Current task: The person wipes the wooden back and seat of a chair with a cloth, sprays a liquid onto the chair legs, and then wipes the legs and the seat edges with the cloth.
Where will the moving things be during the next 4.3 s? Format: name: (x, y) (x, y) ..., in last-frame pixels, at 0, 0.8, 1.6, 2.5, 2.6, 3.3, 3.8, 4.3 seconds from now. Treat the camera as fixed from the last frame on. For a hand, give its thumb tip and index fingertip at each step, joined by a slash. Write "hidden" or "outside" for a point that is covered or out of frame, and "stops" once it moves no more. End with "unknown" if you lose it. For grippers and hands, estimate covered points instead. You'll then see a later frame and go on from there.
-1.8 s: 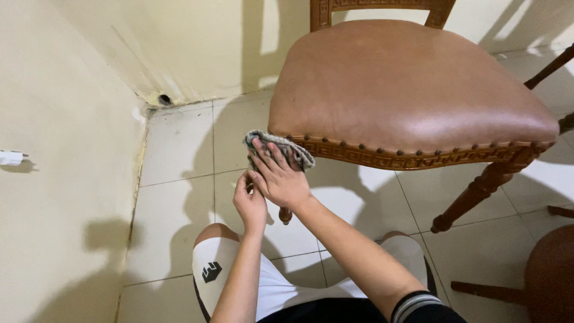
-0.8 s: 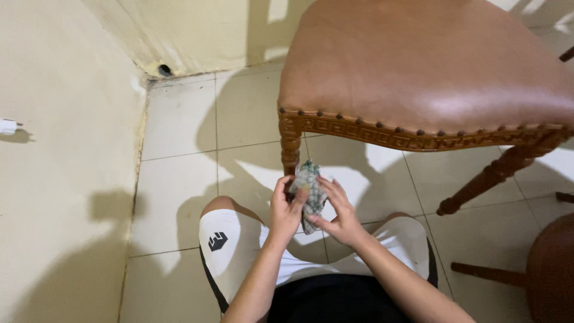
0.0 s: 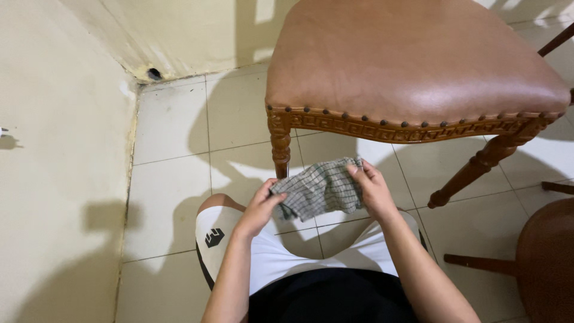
grey checked cloth: (319, 189) (306, 129) (323, 114) (412, 123) (383, 121) (393, 121) (509, 121) (509, 123)
left hand: (285, 196)/(288, 187) (273, 122)/(260, 108) (307, 127)/(302, 101) (396, 143)/(396, 112) (361, 130)/(354, 102) (382, 137)/(372, 114) (497, 140)/(513, 110) (492, 150)/(514, 128)
right hand: (353, 164)/(342, 163) (346, 131)/(349, 116) (308, 135)/(314, 105) (390, 147)/(410, 115) (355, 144)/(370, 111) (370, 143)/(379, 116) (507, 135)/(528, 112) (555, 123)/(549, 102)

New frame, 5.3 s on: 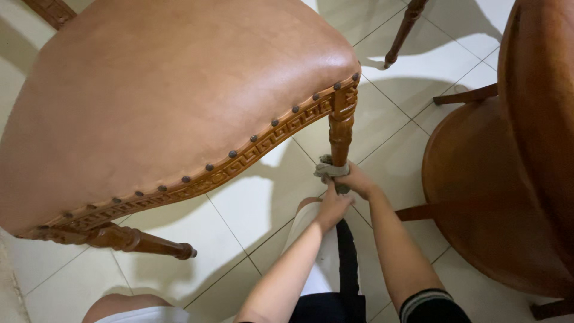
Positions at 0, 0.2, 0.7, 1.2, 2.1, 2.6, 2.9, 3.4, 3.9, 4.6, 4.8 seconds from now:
grey checked cloth: (333, 172) (334, 173) (339, 171) (347, 168) (336, 160) (351, 165) (339, 157) (353, 157) (336, 155) (337, 152) (342, 146)
left hand: (352, 198)/(326, 173) (324, 165)/(332, 164) (329, 168)/(344, 159) (336, 148)/(351, 149) (321, 156)/(337, 144) (316, 142)/(343, 134) (335, 165)/(340, 152) (312, 136)/(339, 126) (340, 154)/(326, 140) (356, 160)/(338, 148) (337, 152)/(328, 134)
right hand: (335, 180)/(330, 159) (340, 174)/(335, 160) (359, 153)/(340, 151) (351, 174)/(343, 165) (355, 153)/(339, 148) (361, 170)/(352, 155) (379, 129)/(339, 133) (364, 163)/(352, 147) (378, 126)/(334, 133) (387, 107)/(342, 111) (384, 133)/(360, 123)

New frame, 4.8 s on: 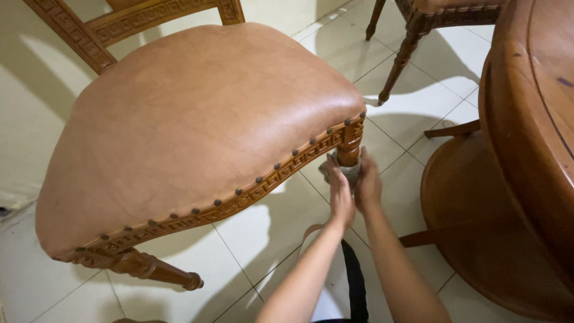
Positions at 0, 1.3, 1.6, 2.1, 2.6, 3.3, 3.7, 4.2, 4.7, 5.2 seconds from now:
grey checked cloth: (342, 170) (341, 155) (338, 155) (341, 158) (349, 170) (288, 163) (213, 209) (191, 206) (329, 141) (299, 163)
left hand: (337, 175)/(328, 158) (324, 160)/(325, 152) (341, 169)/(326, 154) (326, 154)/(332, 146) (349, 187)/(344, 176) (251, 205)/(252, 187) (169, 236)/(166, 215) (190, 231)/(165, 209) (344, 190)/(316, 150) (319, 209)/(286, 171)
right hand: (379, 157)/(357, 148) (348, 163)/(359, 142) (351, 139)/(342, 138) (351, 156)/(360, 137) (365, 159)/(341, 161) (260, 176)/(292, 148) (207, 227)/(225, 188) (198, 225)/(195, 202) (317, 161)/(342, 136) (284, 181)/(298, 156)

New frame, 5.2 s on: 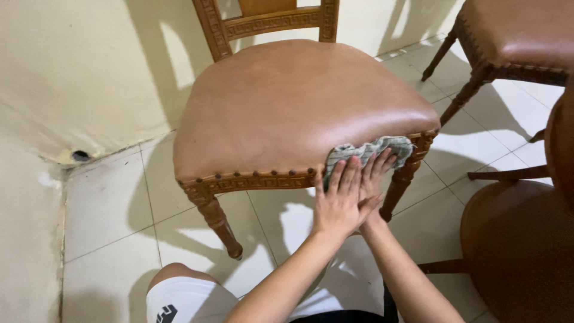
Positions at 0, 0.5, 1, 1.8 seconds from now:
grey checked cloth: (368, 158) (248, 182) (201, 183) (205, 195)
left hand: (380, 199)/(359, 161) (256, 210)/(222, 183) (184, 204)/(171, 183) (206, 203)/(192, 188)
right hand: (346, 172)/(368, 152) (239, 209)/(241, 180) (188, 235)/(187, 192) (222, 198)/(215, 193)

